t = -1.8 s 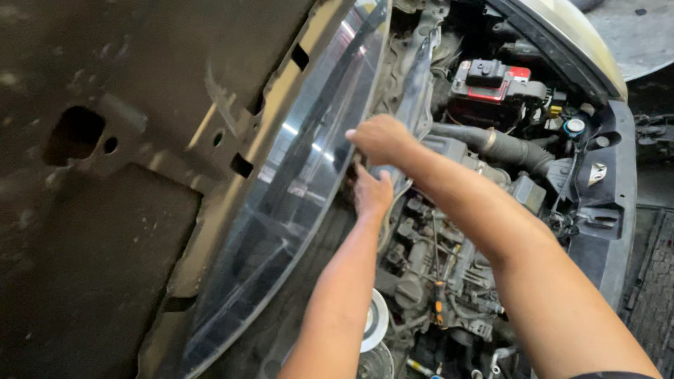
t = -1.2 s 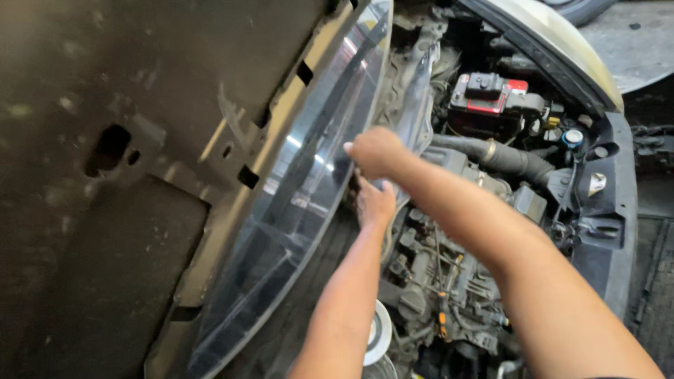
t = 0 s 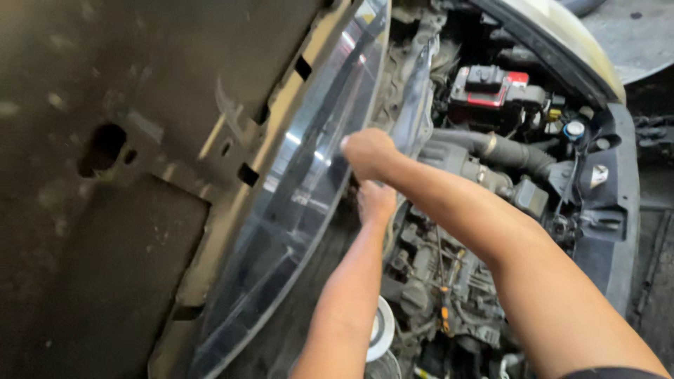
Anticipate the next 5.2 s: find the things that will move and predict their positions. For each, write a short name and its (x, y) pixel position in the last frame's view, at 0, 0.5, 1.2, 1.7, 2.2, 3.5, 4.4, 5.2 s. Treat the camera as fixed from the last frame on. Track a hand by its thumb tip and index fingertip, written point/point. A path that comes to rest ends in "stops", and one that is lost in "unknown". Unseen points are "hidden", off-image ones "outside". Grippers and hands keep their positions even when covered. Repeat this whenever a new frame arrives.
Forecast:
dark metal socket wrench: (350, 151) (353, 151) (347, 150) hidden hidden (348, 149) (411, 140) (356, 153)
left hand: (391, 179)/(364, 173) (388, 176)/(357, 163) (371, 176)/(366, 175) stops

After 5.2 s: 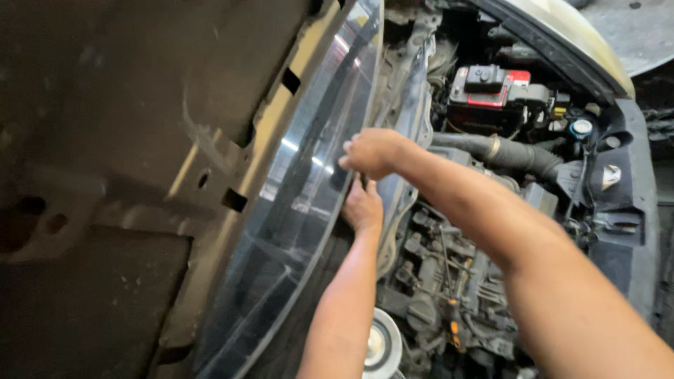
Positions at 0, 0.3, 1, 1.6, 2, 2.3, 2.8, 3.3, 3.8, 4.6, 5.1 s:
dark metal socket wrench: (354, 162) (367, 166) outside outside outside outside outside outside outside outside outside
left hand: (372, 179)/(359, 171) (381, 175)/(363, 171) (394, 319)/(371, 292) outside outside outside outside outside outside outside outside
right hand: (367, 175)/(356, 168) (382, 177)/(362, 172) outside outside outside unknown

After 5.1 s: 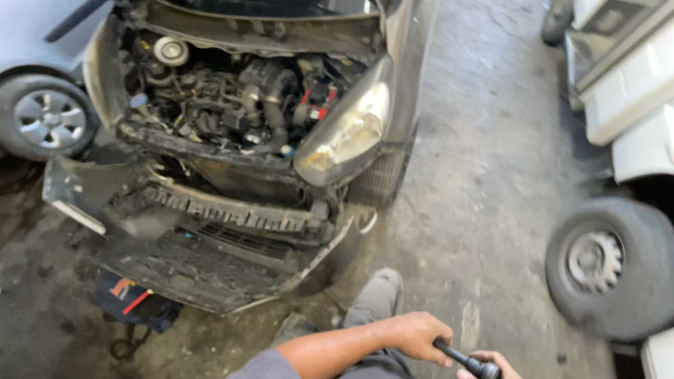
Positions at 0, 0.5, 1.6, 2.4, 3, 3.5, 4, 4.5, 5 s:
dark metal socket wrench: (458, 358) (477, 219) (398, 27) (323, 53) (321, 44) (290, 53) (286, 42) (299, 69) (286, 48)
left hand: (449, 369)/(444, 350) (471, 221)/(462, 217) (376, 103)/(371, 109) (290, 116)/(293, 121) (348, 52)/(336, 59) (279, 66)/(284, 73) (288, 41)/(277, 38) (305, 47)/(299, 44) (307, 51)/(305, 50)
right hand: (457, 360)/(472, 349) (472, 228)/(480, 221) (369, 10)/(368, 18) (292, 25)/(299, 29) (295, 33)/(298, 31) (286, 39)/(282, 36) (276, 35)/(280, 32) (292, 47)/(292, 46) (280, 45)/(286, 42)

